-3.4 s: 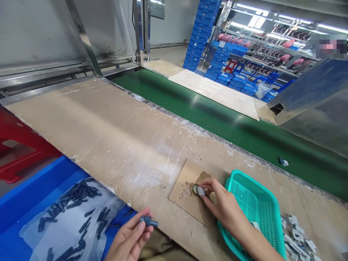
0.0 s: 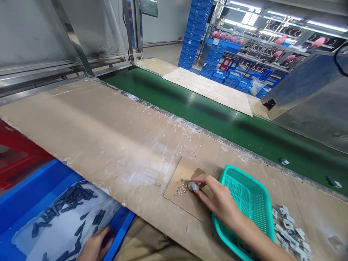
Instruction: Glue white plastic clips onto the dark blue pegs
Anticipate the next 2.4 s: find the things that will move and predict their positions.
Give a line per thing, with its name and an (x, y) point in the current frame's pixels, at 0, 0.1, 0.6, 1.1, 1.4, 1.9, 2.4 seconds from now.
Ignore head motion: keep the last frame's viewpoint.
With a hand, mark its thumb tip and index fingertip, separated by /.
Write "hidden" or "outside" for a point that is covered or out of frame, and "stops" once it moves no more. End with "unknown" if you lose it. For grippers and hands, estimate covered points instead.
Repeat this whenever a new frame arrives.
white plastic clip: (195, 187) (196, 186) (197, 184) (204, 194) (206, 210) (205, 213) (201, 225)
dark blue peg: hidden hidden (106, 231) (173, 209) (181, 198) (183, 209) (195, 225)
right hand: (199, 189)/(194, 184) (199, 189)/(195, 182) (200, 188)/(198, 180) (207, 200)/(209, 189) (211, 218)/(214, 208) (206, 221)/(213, 211) (202, 236)/(211, 219)

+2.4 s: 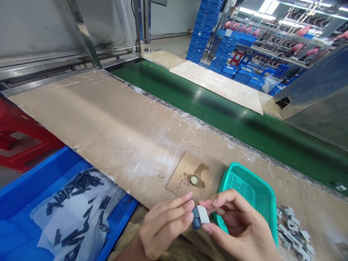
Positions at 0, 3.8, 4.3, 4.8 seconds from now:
white plastic clip: (203, 215) (333, 175) stops
dark blue peg: (195, 216) (330, 173) stops
white plastic clip: hidden (197, 181) (198, 181) (201, 205)
dark blue peg: hidden hidden (154, 212) (190, 203)
right hand: (203, 226)/(214, 211) (201, 184)/(196, 178) (201, 183)/(198, 177) (205, 215)/(211, 208)

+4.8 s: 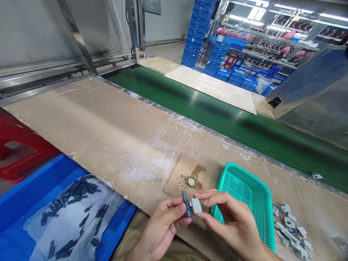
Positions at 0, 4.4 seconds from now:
white plastic clip: (196, 206) (301, 163)
dark blue peg: (186, 204) (298, 162)
left hand: (187, 204)/(186, 202) (159, 218)/(158, 208)
right hand: (201, 216)/(205, 209) (198, 182)/(190, 178)

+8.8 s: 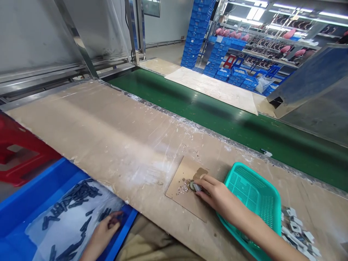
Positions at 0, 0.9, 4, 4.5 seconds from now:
white plastic clip: (197, 187) (200, 228) (281, 160) (281, 160)
dark blue peg: hidden (187, 220) (278, 158) (278, 158)
dark blue peg: hidden hidden (90, 212) (129, 223)
right hand: (198, 190)/(193, 187) (199, 235)/(195, 221) (203, 190)/(197, 186) (199, 191)/(193, 186)

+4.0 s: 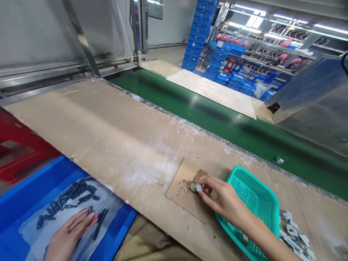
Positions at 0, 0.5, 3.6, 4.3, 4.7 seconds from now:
white plastic clip: (199, 188) (196, 189) (273, 165) stops
dark blue peg: (90, 211) (126, 222) (269, 163) stops
white plastic clip: hidden hidden (198, 187) (196, 189) (197, 197)
dark blue peg: hidden hidden (90, 218) (146, 225) (172, 212)
left hand: (93, 216)/(89, 210) (127, 219)/(128, 213) (96, 218)/(95, 215) (148, 223)/(151, 220) (172, 213)/(172, 212)
right hand: (203, 192)/(197, 188) (200, 192)/(193, 187) (199, 190)/(194, 184) (197, 190)/(191, 186) (198, 205)/(194, 193)

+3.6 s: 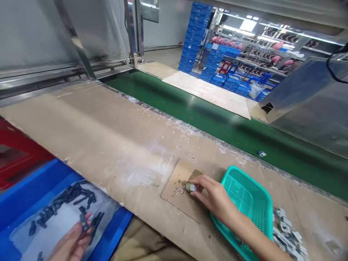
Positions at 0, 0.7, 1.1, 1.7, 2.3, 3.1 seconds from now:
white plastic clip: (192, 187) (187, 189) (186, 197) (184, 215) (188, 211) (192, 202)
dark blue peg: (84, 222) (146, 227) (172, 212) (186, 214) (189, 215) (185, 208)
left hand: (90, 222)/(89, 218) (141, 225)/(146, 222) (166, 213)/(166, 213) (182, 213)/(181, 213) (187, 209)/(186, 214) (183, 204)/(180, 202)
right hand: (194, 190)/(189, 184) (192, 190)/(186, 186) (192, 205)/(188, 193) (188, 225)/(184, 207) (190, 220)/(188, 207) (194, 216)/(193, 198)

